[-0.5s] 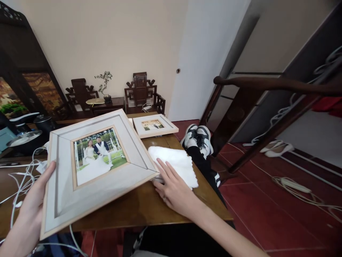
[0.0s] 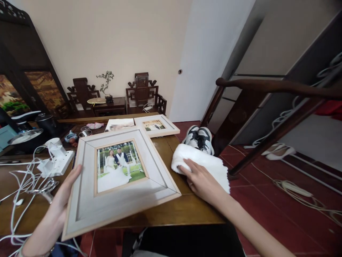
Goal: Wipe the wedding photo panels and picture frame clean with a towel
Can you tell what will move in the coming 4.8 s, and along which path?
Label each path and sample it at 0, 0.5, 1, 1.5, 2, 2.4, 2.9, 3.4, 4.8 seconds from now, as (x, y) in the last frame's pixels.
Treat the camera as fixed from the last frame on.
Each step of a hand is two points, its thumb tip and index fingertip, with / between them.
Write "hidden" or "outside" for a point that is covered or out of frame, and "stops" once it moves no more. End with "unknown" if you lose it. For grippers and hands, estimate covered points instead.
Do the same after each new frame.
light wooden frame with garden wedding photo: (120, 167) (142, 167) stops
folded white towel: (201, 167) (209, 151) (190, 136) (167, 153) (168, 164) (165, 150) (160, 155) (147, 145) (174, 170)
left hand: (87, 168)/(91, 165) (117, 161)/(114, 164) (121, 161)/(117, 166) (122, 163)/(120, 160) (120, 166)/(125, 153) (120, 164)/(125, 154) (123, 164)/(126, 154) (120, 165)/(128, 156) (123, 163)/(129, 157)
right hand: (194, 178)/(179, 169) (209, 152)/(217, 137) (196, 157)/(190, 145) (184, 166)/(163, 158) (184, 181)/(154, 174) (169, 162)/(152, 151) (173, 176)/(148, 161) (153, 153)/(137, 151) (181, 187)/(156, 174)

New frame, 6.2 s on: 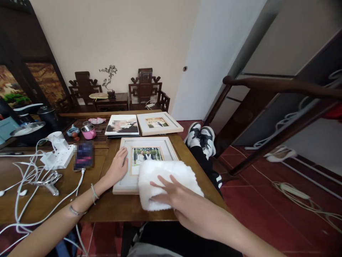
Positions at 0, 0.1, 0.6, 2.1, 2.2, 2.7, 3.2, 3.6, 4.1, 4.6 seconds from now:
folded white towel: (168, 183) (162, 177) (162, 163) (144, 149) (146, 160) (151, 169) (152, 172) (191, 171) (149, 135) (173, 140)
right hand: (182, 206)/(148, 198) (177, 195)/(146, 187) (171, 180)/(146, 174) (143, 164)/(129, 159) (144, 178)/(129, 172) (152, 189)/(136, 184) (153, 193)/(138, 187) (197, 190)/(174, 184) (151, 147)/(137, 141) (175, 150)/(160, 147)

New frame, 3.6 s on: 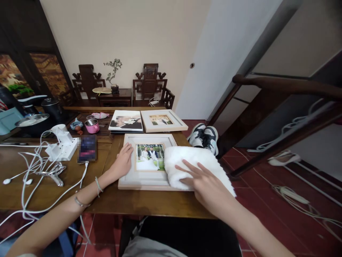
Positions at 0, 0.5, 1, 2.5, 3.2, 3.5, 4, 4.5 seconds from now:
folded white towel: (196, 169) (154, 132) (179, 137) (170, 139) (168, 137) (168, 159) (160, 139) (158, 171)
right hand: (201, 188)/(178, 181) (156, 143)/(142, 137) (180, 147)/(164, 145) (169, 151)/(155, 143) (169, 152)/(154, 144) (174, 177)/(151, 170) (162, 154)/(145, 148) (170, 190)/(139, 185)

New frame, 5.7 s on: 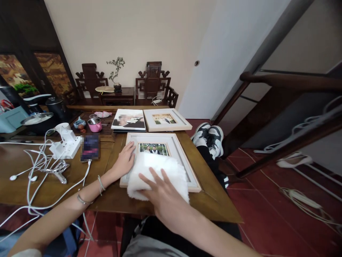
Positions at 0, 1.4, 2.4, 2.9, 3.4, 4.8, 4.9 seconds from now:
folded white towel: (158, 178) (186, 144) (165, 134) (207, 173) (185, 142) (172, 138) (169, 139)
right hand: (161, 205)/(137, 192) (191, 161)/(171, 155) (163, 143)/(153, 141) (212, 187)/(185, 184) (186, 154)/(169, 149) (169, 151)/(156, 142) (168, 153)/(153, 147)

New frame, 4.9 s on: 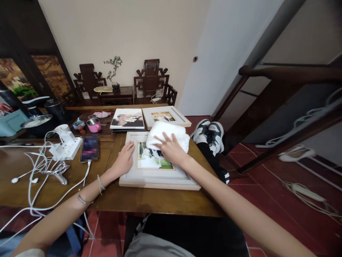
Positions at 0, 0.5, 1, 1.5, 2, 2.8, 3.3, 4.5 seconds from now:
folded white towel: (168, 137) (171, 156) (166, 168) (153, 135) (171, 169) (201, 174) (184, 142) (155, 131)
left hand: (130, 155)/(137, 146) (134, 154)/(138, 146) (135, 154)/(138, 146) (136, 150)/(135, 139) (136, 150)/(137, 143) (136, 153)/(137, 146) (133, 153)/(136, 145) (136, 154)/(138, 146)
right hand: (167, 151)/(153, 145) (176, 173)/(155, 166) (173, 181)/(147, 177) (150, 149)/(136, 144) (181, 191)/(155, 187) (207, 199)/(177, 188) (188, 156)/(172, 153) (155, 142)/(144, 140)

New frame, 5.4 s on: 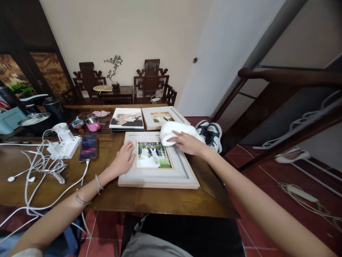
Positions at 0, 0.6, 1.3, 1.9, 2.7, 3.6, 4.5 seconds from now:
folded white towel: (180, 134) (193, 160) (199, 172) (184, 171) (196, 168) (179, 164) (166, 154)
left hand: (136, 154)/(136, 146) (135, 154)/(136, 146) (135, 153)/(135, 145) (131, 153)/(136, 146) (132, 153)/(137, 146) (129, 155)/(136, 146) (128, 156)/(136, 146)
right hand: (181, 146)/(168, 142) (200, 176)/(178, 171) (206, 193)/(177, 186) (190, 195)/(164, 186) (199, 189)/(172, 178) (182, 181)/(159, 170) (170, 169)/(151, 163)

